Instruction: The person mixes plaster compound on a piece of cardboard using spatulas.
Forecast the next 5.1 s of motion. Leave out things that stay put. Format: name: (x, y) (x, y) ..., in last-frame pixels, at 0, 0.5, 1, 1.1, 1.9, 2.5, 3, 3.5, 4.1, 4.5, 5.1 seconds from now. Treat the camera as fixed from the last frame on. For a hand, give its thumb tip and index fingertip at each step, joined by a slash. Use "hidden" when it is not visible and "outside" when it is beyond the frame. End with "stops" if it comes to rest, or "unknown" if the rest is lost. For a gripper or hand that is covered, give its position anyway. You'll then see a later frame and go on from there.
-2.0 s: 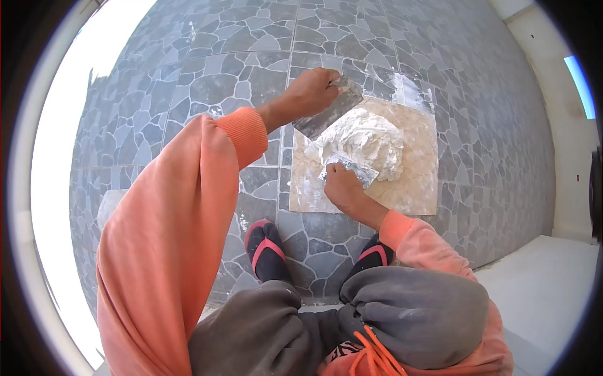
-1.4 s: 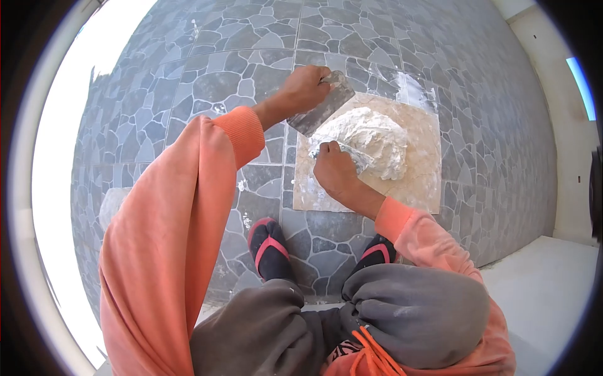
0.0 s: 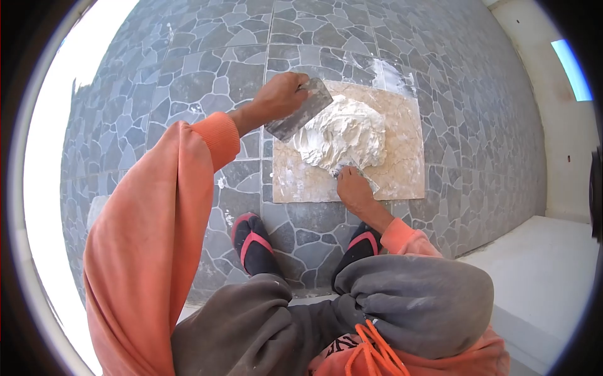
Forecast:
grey rectangular metal scraper: (301, 110) (299, 111) (301, 111) (300, 112) (296, 111) (295, 111) (293, 109) (291, 110) (288, 112) (296, 114) (299, 119)
plaster-stained trowel with dark handle: (356, 178) (348, 172) (338, 181) (340, 180) (339, 173) (349, 166) (348, 161) (328, 151) (344, 143) (341, 150) (354, 165)
left hand: (311, 91)/(302, 88) (309, 93)/(305, 87) (310, 92)/(303, 90) (310, 93)/(303, 91) (305, 93)/(299, 90) (306, 92)/(297, 90) (300, 91)/(294, 88) (300, 90)/(291, 88) (296, 93)/(291, 90) (304, 96)/(299, 93) (309, 102)/(301, 99)
right hand: (347, 188)/(347, 178) (346, 185)/(346, 175) (330, 196)/(328, 187) (334, 193)/(333, 185) (331, 186)/(330, 178) (347, 180)/(347, 173) (349, 173)/(349, 164) (335, 166)/(335, 158) (349, 159)/(349, 156) (347, 163)/(347, 158) (353, 180)/(354, 172)

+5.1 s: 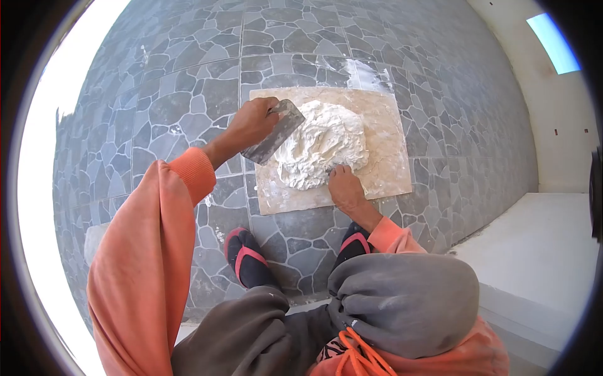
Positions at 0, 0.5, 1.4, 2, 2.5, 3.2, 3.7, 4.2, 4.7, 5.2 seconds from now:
grey rectangular metal scraper: (274, 132) (279, 132) (269, 127) (265, 126) (262, 128) (266, 130) (275, 131) (276, 133) (275, 132) (285, 109)
plaster-stained trowel with dark handle: (335, 169) (350, 168) (329, 156) (311, 155) (315, 129) (346, 138) (349, 137) (349, 137) (355, 140) (386, 124)
left hand: (281, 113)/(275, 111) (285, 115)/(278, 112) (273, 108)/(266, 106) (268, 105)/(262, 104) (267, 110)/(262, 108) (270, 111)/(267, 109) (279, 115)/(274, 113) (282, 113)/(275, 113) (281, 115)/(275, 114) (296, 88)/(288, 87)
right hand: (336, 184)/(337, 176) (347, 181)/(348, 172) (337, 166)/(335, 162) (320, 163)/(320, 161) (324, 148)/(322, 142) (350, 152)/(348, 148) (351, 138)/(352, 138) (354, 138)/(354, 137) (359, 142)/(360, 143) (382, 113)/(390, 117)

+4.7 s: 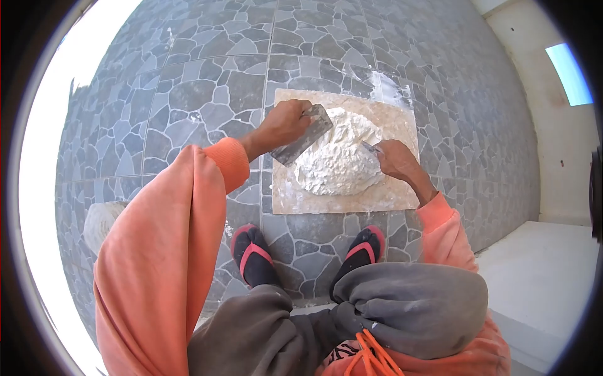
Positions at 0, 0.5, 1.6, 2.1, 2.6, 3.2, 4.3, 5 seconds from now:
grey rectangular metal scraper: (302, 134) (318, 114) (338, 191) (334, 185) (342, 182) (374, 157) (391, 150) (374, 141)
plaster-stained trowel with dark handle: (376, 152) (409, 141) (408, 173) (416, 173) (414, 174) (409, 163) (415, 166) (427, 156)
left hand: (311, 119)/(304, 116) (331, 94)/(323, 92) (354, 173)/(345, 157) (350, 167)/(340, 152) (358, 161)/(347, 147) (384, 130)/(368, 113) (403, 130)/(388, 104) (373, 133)/(378, 109)
right hand: (379, 154)/(380, 156) (407, 130)/(413, 134) (410, 157)/(408, 151) (415, 158)/(411, 151) (415, 159)/(413, 151) (412, 147)/(415, 153) (418, 149)/(418, 158) (438, 148)/(435, 144)

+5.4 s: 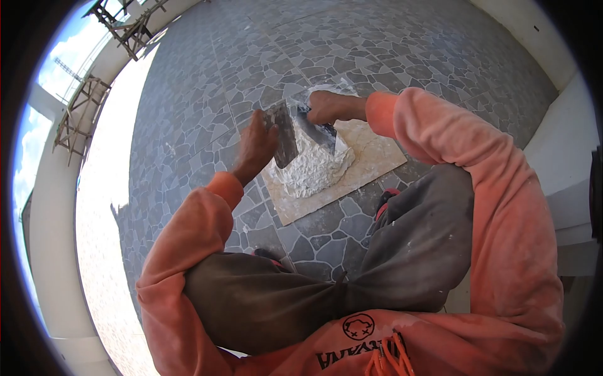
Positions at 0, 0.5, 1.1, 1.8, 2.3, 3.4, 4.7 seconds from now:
grey rectangular metal scraper: (280, 134) (275, 138) (273, 139) (276, 139) (282, 134) (264, 130) (267, 137)
plaster-stained trowel with dark handle: (316, 127) (310, 134) (308, 122) (298, 131) (300, 125) (307, 125) (306, 112)
left hand: (274, 127)/(265, 117) (270, 129)/(259, 118) (262, 142)/(262, 140) (262, 142)/(263, 140) (271, 139)/(270, 136) (254, 125)/(244, 119) (253, 125)/(241, 119)
right hand: (313, 117)/(321, 121) (306, 122)/(314, 124) (308, 118)/(306, 111) (313, 129)/(309, 126) (316, 123)/(312, 120) (311, 124)/(311, 118) (306, 110)/(312, 111)

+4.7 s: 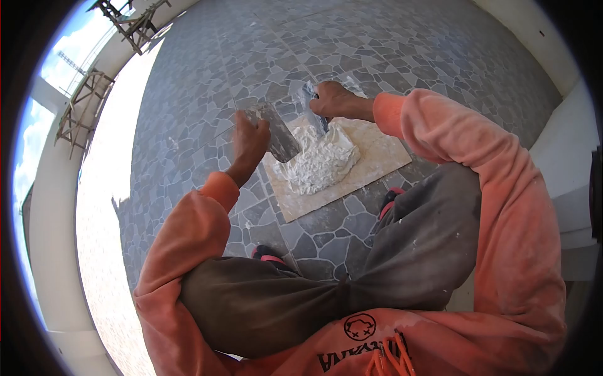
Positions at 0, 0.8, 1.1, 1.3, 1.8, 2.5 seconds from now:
plaster-stained trowel with dark handle: (314, 108) (297, 115) (313, 116) (308, 125) (303, 129) (303, 118)
right hand: (315, 106)/(320, 107) (300, 104)/(302, 106) (315, 109)/(315, 110) (309, 116)/(310, 118) (308, 118)/(309, 121) (311, 110)/(309, 111)

